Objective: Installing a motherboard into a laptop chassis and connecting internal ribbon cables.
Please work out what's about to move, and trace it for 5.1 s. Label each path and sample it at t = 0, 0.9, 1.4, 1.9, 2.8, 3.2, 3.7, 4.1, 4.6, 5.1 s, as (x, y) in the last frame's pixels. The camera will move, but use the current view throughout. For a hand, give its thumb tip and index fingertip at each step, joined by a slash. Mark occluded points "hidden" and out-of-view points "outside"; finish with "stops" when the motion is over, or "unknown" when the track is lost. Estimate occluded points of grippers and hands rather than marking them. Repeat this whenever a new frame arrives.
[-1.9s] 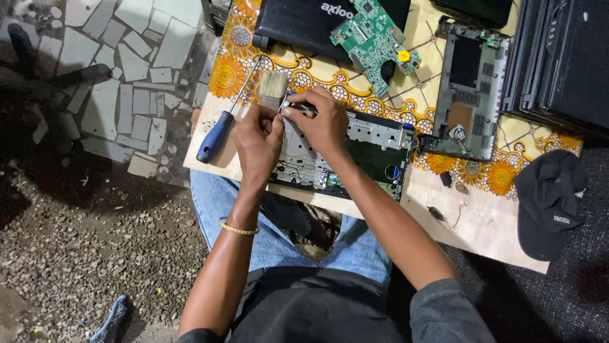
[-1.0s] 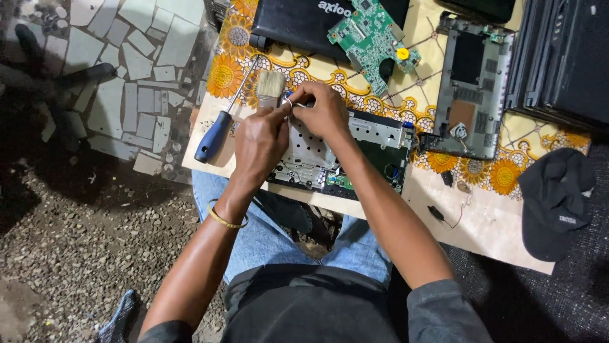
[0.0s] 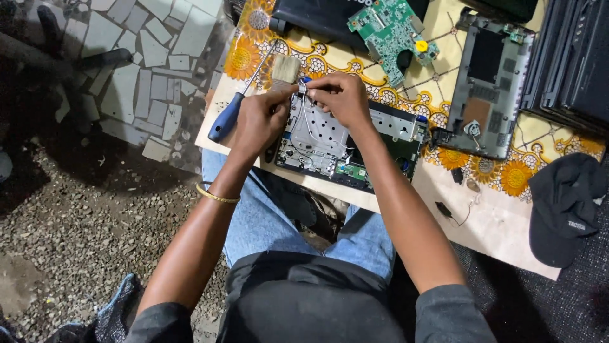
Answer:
black display cable: (314, 92) (314, 92) (306, 95) (316, 96) (311, 94) (315, 97) (319, 98) (328, 105) (327, 104) (328, 98)
left hand: (284, 109)/(300, 88) (293, 84)/(299, 82) (288, 95)/(295, 82) (293, 95)/(302, 82) (281, 91)/(291, 84) (287, 92)/(297, 83) (291, 93)/(298, 91) (291, 115)/(302, 96) (310, 136)/(299, 92) (303, 128)/(297, 91)
right hand: (310, 95)/(309, 84) (306, 95)/(306, 85) (301, 85)/(302, 85) (316, 99)/(310, 89) (314, 100)/(309, 91) (314, 99)/(312, 94) (318, 99)/(316, 95) (322, 101)/(321, 97) (321, 98)/(320, 97) (323, 96)/(322, 93)

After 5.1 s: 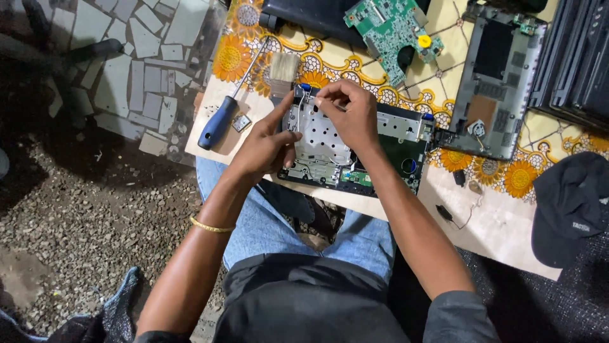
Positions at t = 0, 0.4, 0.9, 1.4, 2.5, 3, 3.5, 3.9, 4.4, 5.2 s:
black display cable: (324, 102) (322, 102) (311, 96) (310, 96) (304, 98) (305, 98) (306, 97) (307, 99) (315, 106) (314, 101)
thin white and black antenna wires: (299, 118) (297, 117) (293, 109) (289, 107) (286, 101) (283, 97) (285, 94) (294, 95) (290, 105) (290, 97)
left hand: (297, 137)/(291, 95) (293, 137)/(292, 94) (297, 125)/(289, 121) (287, 114)/(287, 116) (283, 107)/(280, 115) (277, 103)/(279, 104) (280, 101)/(283, 99) (285, 109)/(292, 97) (281, 102)/(299, 101) (288, 102)/(293, 94)
right hand: (318, 100)/(317, 98) (320, 102)/(317, 98) (305, 95)/(302, 87) (304, 100)/(301, 89) (297, 100)/(299, 92) (298, 100)/(299, 93) (298, 101)/(299, 92) (301, 102)/(301, 96) (308, 103)/(303, 96) (302, 104)/(304, 91)

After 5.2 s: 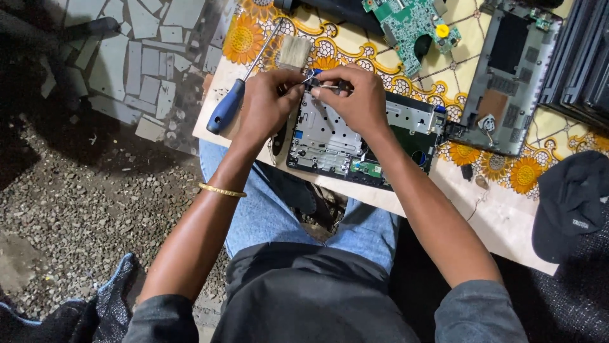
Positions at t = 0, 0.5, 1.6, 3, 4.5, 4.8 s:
left hand: (302, 87)/(307, 78) (303, 74)/(306, 74) (310, 88)/(309, 78) (310, 84)/(309, 70) (309, 87)/(313, 82) (307, 89)/(312, 73)
right hand: (316, 89)/(318, 76) (316, 73)/(317, 78) (317, 87)/(317, 76) stops

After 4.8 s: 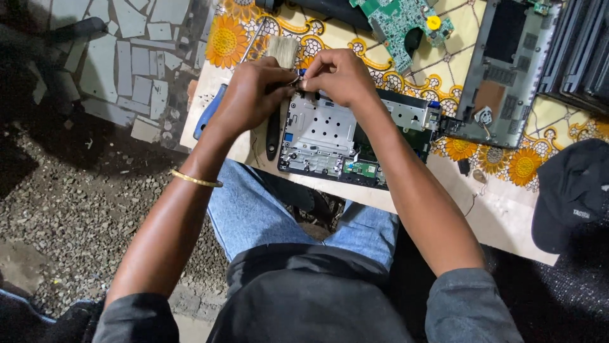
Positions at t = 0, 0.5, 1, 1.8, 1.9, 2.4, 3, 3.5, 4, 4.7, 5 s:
black display cable: (306, 87) (302, 89) (313, 94) (309, 99) (309, 100) (310, 101) (312, 99) (316, 109) (326, 103) stops
left hand: (295, 92)/(299, 75) (287, 89)/(290, 77) (297, 87)/(299, 80) (296, 85)/(297, 82) (296, 85)/(297, 84) (295, 86)/(298, 84) (315, 89)/(300, 81) (301, 93)/(301, 78) stops
right hand: (305, 87)/(306, 80) (297, 82)/(314, 75) (313, 92)/(318, 84) (311, 101)/(308, 95) (308, 103)/(305, 96) (312, 101)/(313, 100) (316, 98)/(317, 95) (325, 115)/(329, 110) (348, 106)/(353, 112) (337, 107)/(338, 102) (337, 105)/(340, 103)

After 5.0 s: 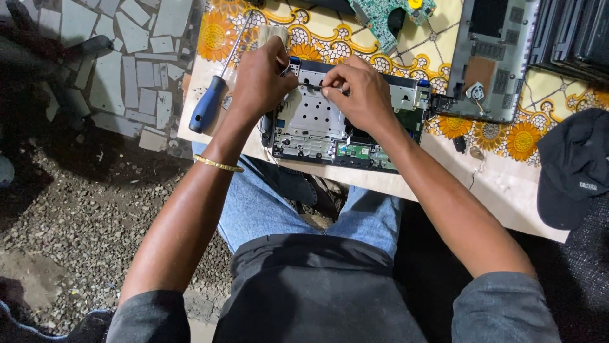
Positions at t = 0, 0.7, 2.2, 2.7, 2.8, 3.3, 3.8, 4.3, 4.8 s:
right hand: (325, 89)/(328, 87) (326, 84)/(327, 88) (353, 93)/(353, 90) (353, 92)/(353, 89) (353, 94)/(354, 91) (358, 98)/(360, 94) (354, 96)/(358, 94) (308, 87)/(313, 80) (309, 76)/(309, 77)

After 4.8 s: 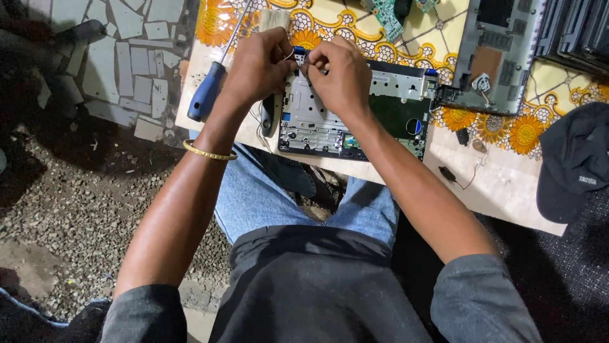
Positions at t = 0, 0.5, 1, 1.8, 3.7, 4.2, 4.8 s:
green motherboard with yellow sticker: (388, 7) (388, 7) (388, 7) (388, 7) (388, 7) (388, 7) outside
black display cable: (314, 70) (317, 78) (332, 81) stops
thin white and black antenna wires: (288, 56) (288, 58) (286, 58) (275, 76) stops
left hand: (295, 65)/(288, 61) (297, 65)/(290, 63) (298, 66)/(290, 54) (340, 176)/(345, 173) (330, 216)/(323, 218) (319, 211)/(314, 214) (319, 211)/(312, 214)
right hand: (313, 64)/(313, 65) (334, 63)/(328, 55) (371, 85)/(374, 80) (387, 94)/(376, 91) (428, 259)/(406, 277) (401, 164)/(382, 185) (409, 7)/(416, 22)

